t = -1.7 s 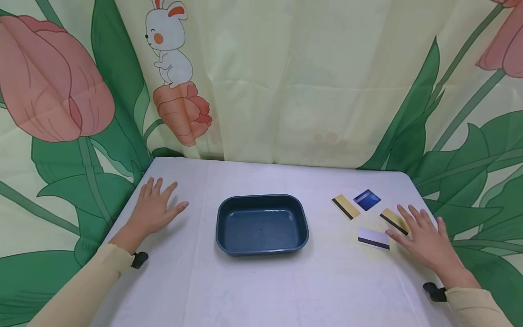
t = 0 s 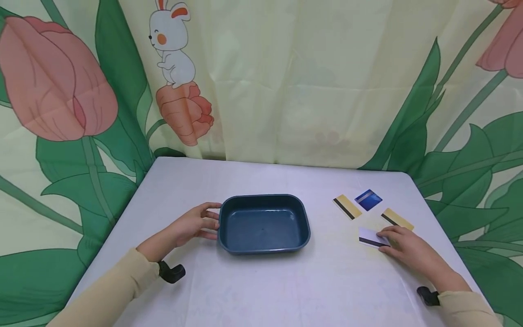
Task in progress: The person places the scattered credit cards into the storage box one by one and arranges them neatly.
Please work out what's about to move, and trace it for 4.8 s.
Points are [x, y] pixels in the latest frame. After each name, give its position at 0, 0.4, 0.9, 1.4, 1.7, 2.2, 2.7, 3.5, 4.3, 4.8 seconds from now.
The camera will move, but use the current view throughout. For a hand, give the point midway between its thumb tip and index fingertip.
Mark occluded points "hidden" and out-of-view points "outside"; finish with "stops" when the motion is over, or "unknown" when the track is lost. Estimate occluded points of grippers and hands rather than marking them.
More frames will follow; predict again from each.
white credit card: [373, 237] [373, 237] [372, 232] [374, 226] [375, 226] [377, 222] [379, 224] [379, 225] [374, 222] [369, 218]
right hand: [383, 246] [384, 247] [382, 242] [387, 236] [391, 233] [391, 229] [393, 226] [392, 226] [386, 223] [381, 219]

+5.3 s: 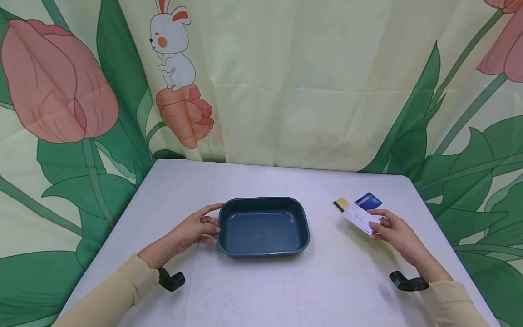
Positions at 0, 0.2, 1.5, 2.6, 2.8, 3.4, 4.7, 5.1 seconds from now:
white credit card: [360, 218] [357, 216] [315, 209] [285, 213] [280, 214] [266, 221] [247, 236] [247, 241]
right hand: [371, 219] [367, 216] [326, 208] [296, 212] [291, 214] [277, 220] [255, 232] [255, 236]

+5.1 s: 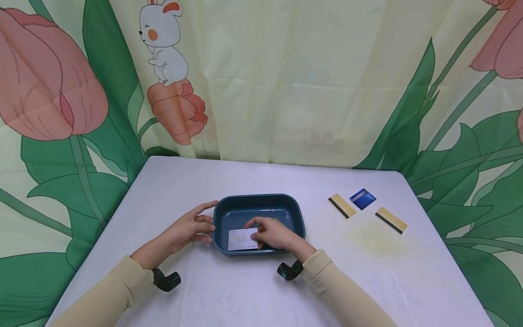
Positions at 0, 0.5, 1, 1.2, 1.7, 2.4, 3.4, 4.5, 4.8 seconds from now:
right hand: [250, 234] [250, 239] [251, 234] [251, 233] [251, 231] [253, 227] [269, 216] [297, 208] [307, 209]

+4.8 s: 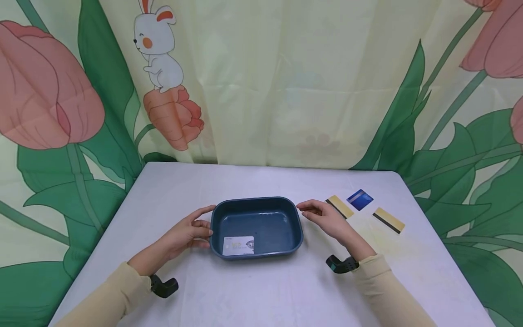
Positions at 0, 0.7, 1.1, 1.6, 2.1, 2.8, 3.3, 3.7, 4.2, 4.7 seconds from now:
right hand: [304, 211] [323, 215] [329, 217] [342, 218] [353, 220] [377, 217] [393, 219] [396, 224] stops

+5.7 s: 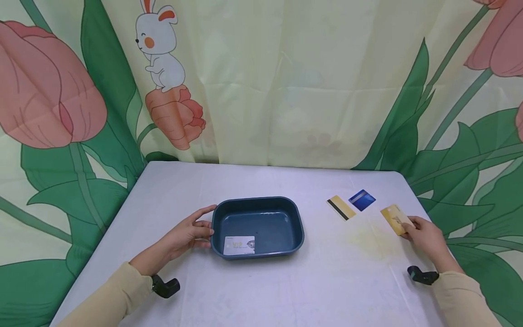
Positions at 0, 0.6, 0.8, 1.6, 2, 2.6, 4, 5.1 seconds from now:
gold credit card: [397, 220] [397, 220] [396, 220] [390, 218] [385, 214] [375, 210] [354, 204] [326, 201]
right hand: [411, 222] [412, 223] [411, 223] [404, 219] [399, 216] [390, 211] [365, 203] [338, 197]

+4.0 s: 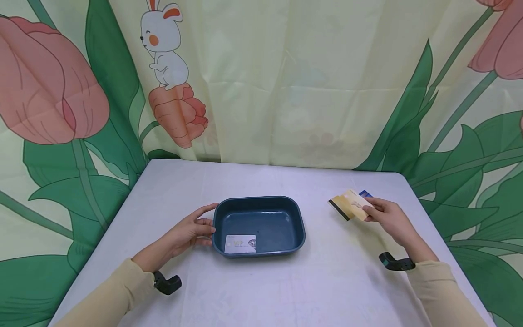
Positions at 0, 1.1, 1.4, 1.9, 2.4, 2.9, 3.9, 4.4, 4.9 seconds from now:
gold credit card: [356, 204] [329, 201] [322, 199] [313, 199] [305, 202] [298, 204] [290, 216] [285, 219] [280, 222]
right hand: [367, 203] [340, 198] [332, 196] [323, 196] [315, 198] [309, 201] [298, 211] [294, 214] [287, 217]

